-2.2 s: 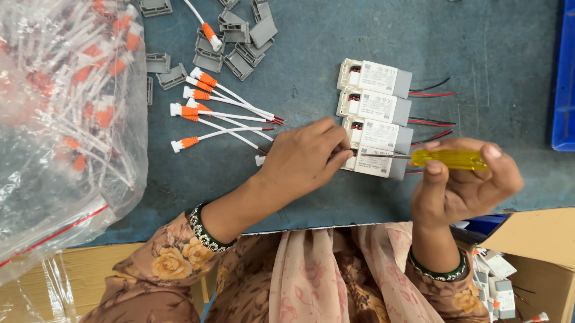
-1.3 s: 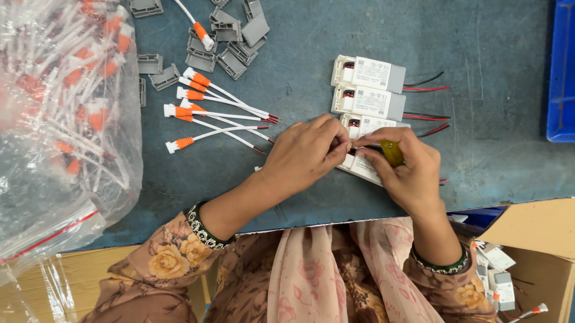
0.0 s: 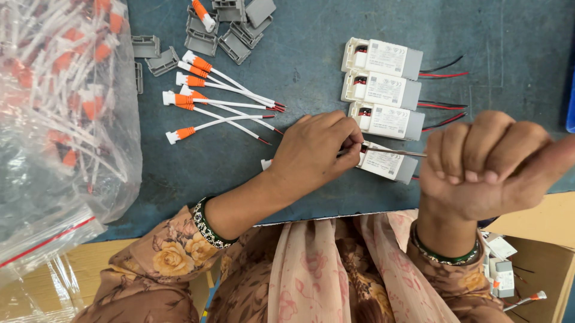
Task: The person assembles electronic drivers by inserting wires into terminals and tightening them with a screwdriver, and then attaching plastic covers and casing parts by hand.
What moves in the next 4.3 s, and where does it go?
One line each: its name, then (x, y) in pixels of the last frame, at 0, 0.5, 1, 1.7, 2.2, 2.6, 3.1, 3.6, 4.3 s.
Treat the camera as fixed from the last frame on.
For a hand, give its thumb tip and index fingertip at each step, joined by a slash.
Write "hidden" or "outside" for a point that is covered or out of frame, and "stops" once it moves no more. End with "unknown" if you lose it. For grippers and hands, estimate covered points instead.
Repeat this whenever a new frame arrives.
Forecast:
yellow-handled screwdriver: (413, 154) (396, 153) (396, 160) (398, 158) (391, 153) (390, 152) (418, 152) (418, 156) (416, 159)
white cable with orange connector: (267, 164) (267, 167) hidden hidden hidden (299, 213) (312, 194) (326, 190) hidden
left hand: (357, 151)/(352, 143) (357, 153)/(350, 144) (357, 151)/(350, 143) (356, 152)/(350, 144) (356, 154)/(356, 142) (356, 144)/(356, 139) (362, 148)/(355, 144) (358, 142)/(353, 138) (364, 141)/(359, 141)
right hand: outside/(497, 173) (549, 149)/(469, 183) (550, 179)/(458, 190) (569, 164)/(464, 190) (541, 149)/(451, 184) (531, 158)/(444, 186) (548, 166)/(453, 188) (545, 167)/(450, 190) (547, 167)/(452, 194)

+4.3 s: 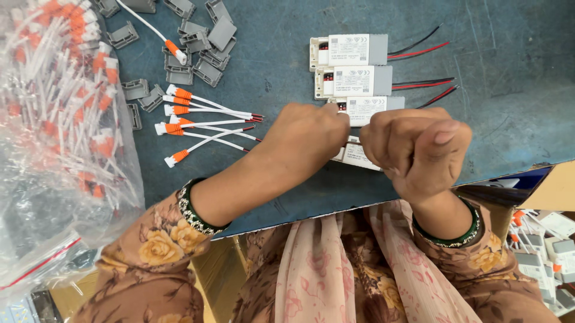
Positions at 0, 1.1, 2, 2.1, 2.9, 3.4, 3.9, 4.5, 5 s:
yellow-handled screwdriver: (355, 143) (362, 143) (427, 161) (421, 166) (427, 165) (440, 162) (432, 161) (424, 166) (479, 158)
white cable with orange connector: hidden (266, 140) (247, 182) stops
white cable with orange connector: (208, 140) (208, 140) (251, 119) (257, 117) (349, 151) (332, 157) (331, 160) (332, 158) (309, 113)
left hand: (337, 133)/(332, 134) (324, 154)/(337, 140) (245, 121)/(241, 116) (254, 121)/(252, 115) (342, 159)/(349, 151) (349, 159)/(351, 153) (355, 161)/(358, 153) (356, 161)/(352, 149) (329, 119)/(327, 116)
right hand: (461, 128)/(411, 171) (485, 111)/(426, 163) (517, 142)/(499, 168) (497, 139)/(484, 160) (387, 148)/(389, 147) (400, 142)/(399, 134) (382, 149)/(382, 142) (378, 152)/(382, 153) (446, 143)/(439, 147)

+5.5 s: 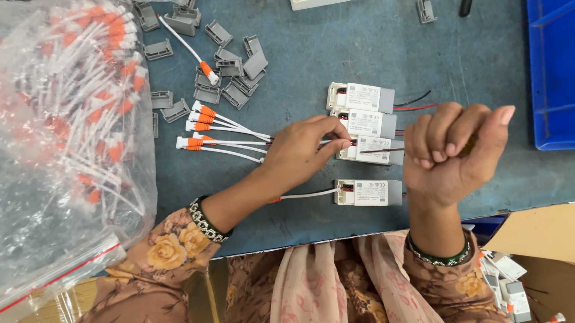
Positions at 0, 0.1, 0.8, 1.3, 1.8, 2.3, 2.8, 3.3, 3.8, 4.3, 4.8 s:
yellow-handled screwdriver: (400, 149) (450, 153) (419, 171) (433, 168) (415, 168) (462, 151) (419, 164) (414, 150) (388, 145) (374, 145) (363, 145)
white cable with orange connector: (323, 142) (324, 143) (340, 150) (322, 160) (286, 139) (315, 144) (321, 150) (277, 132) stops
left hand: (351, 142)/(345, 137) (353, 147)/(350, 141) (364, 159)/(359, 151) (359, 165)/(351, 162) (360, 168)/(354, 163) (356, 150)/(351, 144) (363, 151)/(357, 148) (349, 141)/(341, 138) (348, 144)/(339, 141) stops
right hand: (510, 114)/(455, 154) (483, 122)/(450, 149) (379, 157)/(382, 156) (396, 157)/(392, 148) (392, 158)/(383, 156) (433, 131)/(425, 139) (378, 152)/(381, 149) (570, 140)/(484, 164) (506, 120)/(439, 160) (468, 123)/(434, 171) (444, 136)/(424, 177)

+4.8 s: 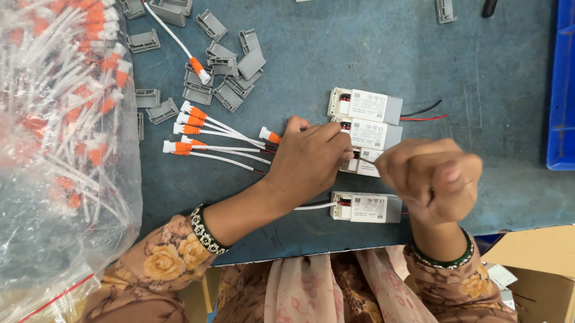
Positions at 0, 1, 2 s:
yellow-handled screwdriver: (370, 162) (387, 165) (376, 167)
white and grey LED driver: (366, 163) (374, 171) (374, 171)
white cable with orange connector: (276, 139) (281, 143) (287, 156)
left hand: (350, 153)/(342, 152) (352, 170)/(350, 166) (348, 162)/(347, 162)
right hand: (463, 167)/(432, 200) (495, 137)/(451, 188) (461, 140)/(430, 188)

